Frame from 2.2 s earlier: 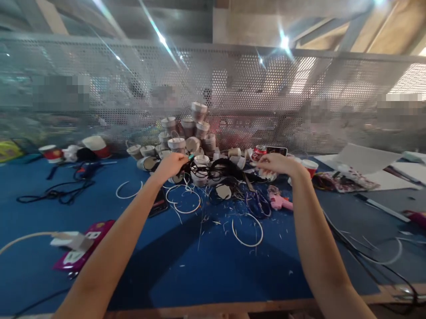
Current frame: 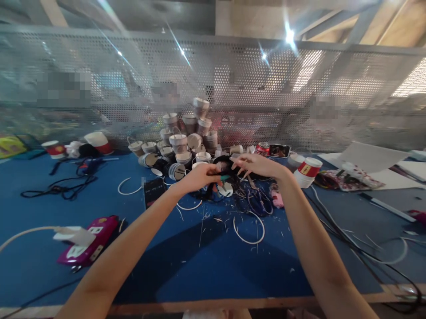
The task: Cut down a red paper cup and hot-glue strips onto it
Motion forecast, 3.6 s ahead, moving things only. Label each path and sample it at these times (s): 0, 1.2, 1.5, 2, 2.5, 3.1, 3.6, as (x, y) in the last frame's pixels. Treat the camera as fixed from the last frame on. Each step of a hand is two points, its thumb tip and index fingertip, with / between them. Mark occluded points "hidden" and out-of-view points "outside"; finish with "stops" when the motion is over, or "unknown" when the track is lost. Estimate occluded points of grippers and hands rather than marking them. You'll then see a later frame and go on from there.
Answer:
black cord: (226, 180) (225, 177) (219, 190) (209, 187) (214, 190) (219, 192) (227, 182)
left hand: (223, 179)/(221, 179) (169, 176)/(167, 179) (189, 149)/(189, 156) (202, 149)/(205, 152) (185, 182)/(183, 184) (209, 157)/(217, 155) (184, 177)/(178, 181)
right hand: (234, 162)/(234, 168) (292, 125)/(291, 136) (256, 144)/(264, 147) (215, 172)/(209, 173) (268, 144)/(264, 149) (219, 170)/(219, 179) (270, 148)/(273, 153)

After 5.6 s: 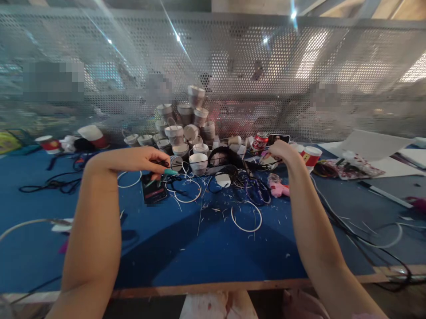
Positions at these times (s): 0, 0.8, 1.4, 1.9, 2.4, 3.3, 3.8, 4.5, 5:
black cord: (223, 178) (216, 183) (211, 180) (206, 176) (227, 181) (229, 181) (231, 180) (228, 180) (228, 180)
left hand: (168, 171)/(163, 176) (207, 161)/(203, 163) (179, 142)/(176, 148) (195, 142)/(193, 149) (184, 150)/(181, 153) (201, 159)/(202, 155) (180, 156)/(182, 146) (200, 154)/(200, 154) (207, 154)/(201, 156)
right hand: (262, 152)/(262, 158) (217, 161)/(216, 171) (251, 173)/(252, 161) (214, 169)/(220, 175) (266, 167)/(269, 168) (216, 164)/(212, 167) (255, 155)/(253, 158) (219, 166)/(216, 146) (234, 160)/(225, 157)

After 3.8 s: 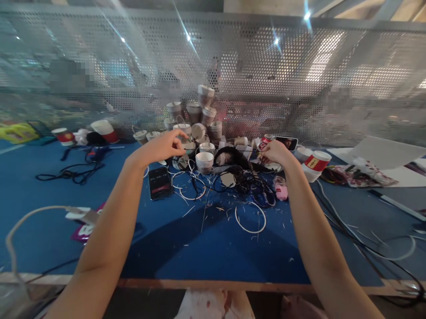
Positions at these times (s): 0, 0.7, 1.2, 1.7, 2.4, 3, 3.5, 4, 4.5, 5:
left hand: (187, 153)/(190, 144) (207, 153)/(207, 153) (214, 153)/(208, 155) (216, 150)/(208, 154) (194, 157)/(188, 161) (211, 154)/(206, 158) (190, 162)/(188, 164) unknown
right hand: (261, 156)/(258, 159) (226, 165)/(223, 145) (240, 160)/(231, 157) (229, 148)/(226, 149) (254, 144)/(255, 156) (213, 165)/(214, 165) (251, 156)/(258, 163) (261, 159)/(260, 158) (220, 164)/(227, 173) (252, 140)/(256, 151)

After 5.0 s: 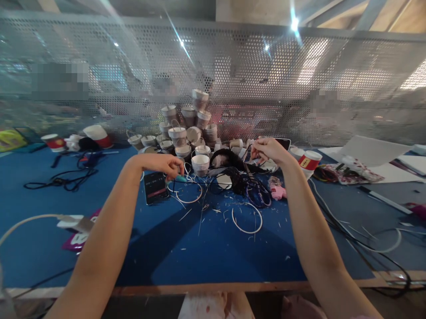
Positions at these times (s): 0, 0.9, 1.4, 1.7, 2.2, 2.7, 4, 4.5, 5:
black cord: (240, 183) (240, 186) (236, 187) (236, 187) (238, 183) (242, 192) (239, 198) (242, 198) (245, 198)
black-wrapped paper cup: (224, 182) (224, 182) (224, 182) (224, 182) (224, 182) (226, 172) (223, 129) (231, 133) (234, 137)
left hand: (178, 178)/(183, 177) (213, 175)/(202, 186) (204, 222)/(205, 215) (217, 171)/(208, 173) (231, 172)/(223, 173) (233, 167)/(228, 159) (222, 115)/(222, 119) (229, 120)/(227, 123) (240, 119)/(238, 121)
right hand: (247, 143)/(251, 153) (241, 160)/(248, 167) (240, 170)/(226, 156) (240, 175)/(228, 165) (242, 176)/(240, 175) (238, 186)/(236, 179) (254, 195)/(246, 190) (240, 215)/(248, 204) (263, 172)/(270, 172)

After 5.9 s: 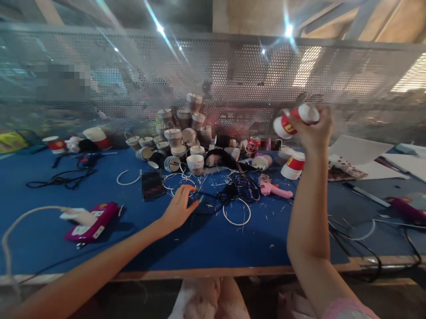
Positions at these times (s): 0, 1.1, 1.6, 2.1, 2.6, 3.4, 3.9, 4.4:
red paper cup: (292, 122) (210, 178) (203, 184) (225, 194) (188, 152) (207, 182) (207, 180) (207, 164)
blue-handled scissors: (246, 183) (246, 183) (246, 183) (246, 183) (246, 183) (246, 183) (246, 183) (242, 175)
left hand: (197, 202)/(198, 195) (214, 188)/(209, 170) (205, 192)/(201, 171) (225, 200)/(230, 189) (180, 146)/(191, 145) (203, 180)/(211, 179) (202, 187)/(212, 173) (205, 172)/(202, 148)
right hand: (287, 116)/(304, 109) (234, 180)/(240, 167) (252, 193)/(255, 188) (249, 195)/(250, 181) (254, 180)/(256, 171) (220, 148)/(219, 148) (245, 178)/(248, 173) (244, 183)/(244, 181)

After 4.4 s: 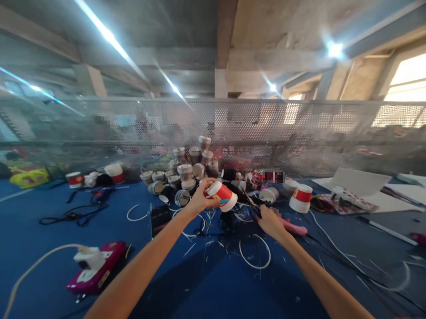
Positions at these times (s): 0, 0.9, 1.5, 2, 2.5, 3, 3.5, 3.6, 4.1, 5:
red paper cup: (223, 196) (216, 207) (217, 213) (221, 217) (221, 218) (223, 219) (223, 222) (223, 222) (221, 219) (220, 218)
blue-handled scissors: (255, 207) (263, 213) (261, 219) (247, 222) (243, 215) stops
left hand: (222, 204)/(218, 181) (217, 214)/(211, 207) (223, 220)/(221, 210) (229, 230)/(219, 207) (222, 220)/(223, 213) (227, 225)/(223, 212) (227, 228)/(225, 216) (226, 227)/(225, 215) (225, 224)/(222, 213) (227, 225)/(220, 209)
right hand: (257, 216)/(257, 213) (260, 206)/(257, 204) (264, 210)/(250, 210) (243, 224)/(247, 220) (241, 215)/(245, 209) (243, 218)/(247, 210) (245, 219)/(249, 212) (246, 219)/(249, 213) (244, 219)/(251, 214) (246, 219)/(250, 208)

